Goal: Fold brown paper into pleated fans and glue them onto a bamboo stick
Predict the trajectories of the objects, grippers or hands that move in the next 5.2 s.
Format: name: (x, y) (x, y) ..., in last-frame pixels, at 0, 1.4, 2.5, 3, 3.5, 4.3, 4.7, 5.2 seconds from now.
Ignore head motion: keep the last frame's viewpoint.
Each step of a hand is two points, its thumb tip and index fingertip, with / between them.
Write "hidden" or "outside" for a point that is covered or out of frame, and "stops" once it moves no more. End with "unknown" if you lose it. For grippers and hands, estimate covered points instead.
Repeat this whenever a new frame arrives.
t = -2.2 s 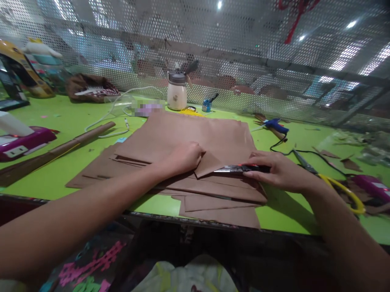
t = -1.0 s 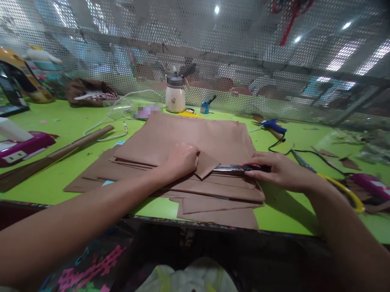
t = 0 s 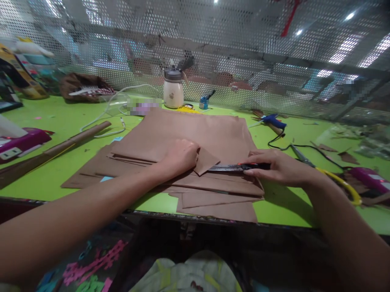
red utility knife: (241, 167) (249, 143) (242, 149) (242, 150) (243, 148) (245, 155) (238, 157) (234, 159)
small brown paper piece: (207, 161) (204, 151) (200, 131) (197, 132) (201, 133) (210, 139) (208, 149) (203, 153)
left hand: (195, 153)/(194, 155) (196, 140)/(197, 134) (189, 136)/(193, 133) (182, 130)/(191, 131) (188, 132)/(196, 132) (219, 124)/(218, 122) (216, 135)/(209, 140) (213, 137)/(208, 140)
right hand: (249, 173)/(240, 169) (252, 152)/(253, 148) (245, 156)/(239, 144) (247, 155)/(240, 142) (245, 154)/(241, 144) (247, 159)/(246, 165) (241, 162)/(236, 162) (235, 163)/(228, 155)

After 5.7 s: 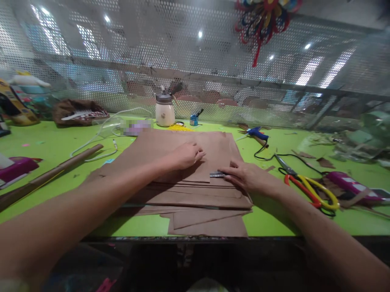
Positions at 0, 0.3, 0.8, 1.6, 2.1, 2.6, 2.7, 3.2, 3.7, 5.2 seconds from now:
red utility knife: (224, 175) (220, 176) (218, 182) (222, 200) (238, 169) (220, 156) (217, 159) (213, 156) (224, 161) (224, 161)
small brown paper piece: (197, 171) (196, 176) (194, 177) (196, 179) (192, 179) (186, 164) (187, 167) (185, 166) (197, 186) (197, 186)
left hand: (205, 154)/(201, 157) (197, 174)/(203, 170) (197, 173)/(203, 171) (197, 173)/(204, 172) (197, 186)/(202, 170) (186, 170)/(188, 172) (185, 173)/(187, 174) (190, 169)/(188, 169) (187, 169)/(191, 157) (189, 162)/(193, 160)
right hand: (227, 178)/(218, 172) (224, 178)/(216, 172) (222, 185)/(214, 178) (232, 205)/(224, 193) (242, 173)/(240, 170) (220, 158)/(224, 158) (218, 160)/(222, 158) (199, 173)/(198, 158) (201, 168)/(198, 155) (204, 161)/(204, 165)

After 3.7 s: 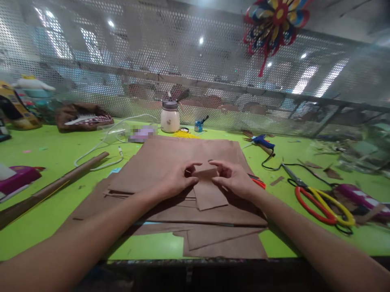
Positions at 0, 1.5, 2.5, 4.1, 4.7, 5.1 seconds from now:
red utility knife: (251, 179) (251, 179) (251, 179) (251, 179) (251, 179) (234, 170)
small brown paper piece: (205, 172) (209, 178) (202, 171) (294, 239) (275, 232) (275, 239)
left hand: (199, 180)/(202, 167) (204, 175)/(206, 172) (199, 167)/(202, 163) unknown
right hand: (214, 179)/(209, 165) (219, 174)/(218, 177) (217, 176)/(220, 179) (317, 252)/(312, 248) (274, 229)/(269, 221) (239, 178)/(236, 178)

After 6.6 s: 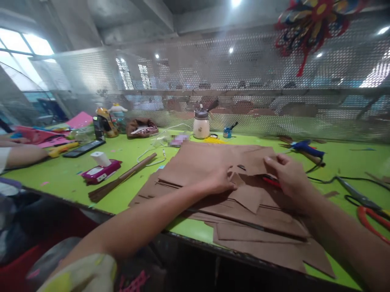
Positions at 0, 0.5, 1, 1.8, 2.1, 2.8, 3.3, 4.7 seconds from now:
small brown paper piece: (246, 195) (245, 178) (243, 176) (232, 175) (235, 175) (243, 170) (241, 166) (239, 166)
small brown paper piece: (253, 161) (264, 153) (264, 154) (254, 163) (252, 164) (241, 169) (239, 165) (238, 165)
left hand: (239, 190)/(236, 172) (239, 176)/(238, 172) (234, 173)/(238, 166) (232, 167)/(234, 164) (230, 161)/(236, 161) (236, 162)/(243, 157) (233, 160)/(238, 155) (234, 164)/(238, 160)
right hand: (264, 160)/(267, 161) (274, 153)/(278, 134) (269, 156)/(269, 146) (262, 160)/(259, 157) (259, 159)/(261, 159) (247, 164)/(258, 172) (258, 155)/(257, 168) (247, 170)/(249, 175)

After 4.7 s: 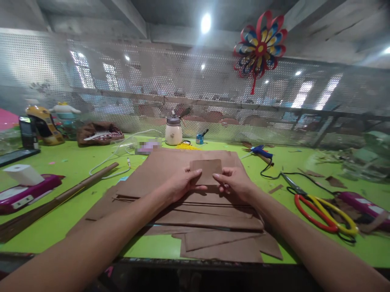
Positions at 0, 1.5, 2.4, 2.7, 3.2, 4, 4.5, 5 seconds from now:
red and yellow scissors: (311, 204) (311, 204) (311, 204) (311, 204) (308, 196) (270, 200) (259, 196) (259, 197)
small brown paper piece: (206, 172) (210, 161) (208, 162) (207, 163) (207, 169) (211, 168) (210, 170) (211, 171)
small brown paper piece: (207, 171) (211, 161) (208, 162) (207, 163) (208, 169) (211, 167) (211, 170) (211, 170)
right hand: (214, 176)/(217, 181) (222, 162)/(221, 169) (206, 179)/(208, 183) (226, 169)/(229, 177) (314, 206)/(304, 189) (257, 204)/(249, 195) (250, 199)/(247, 193) (251, 199)/(249, 195)

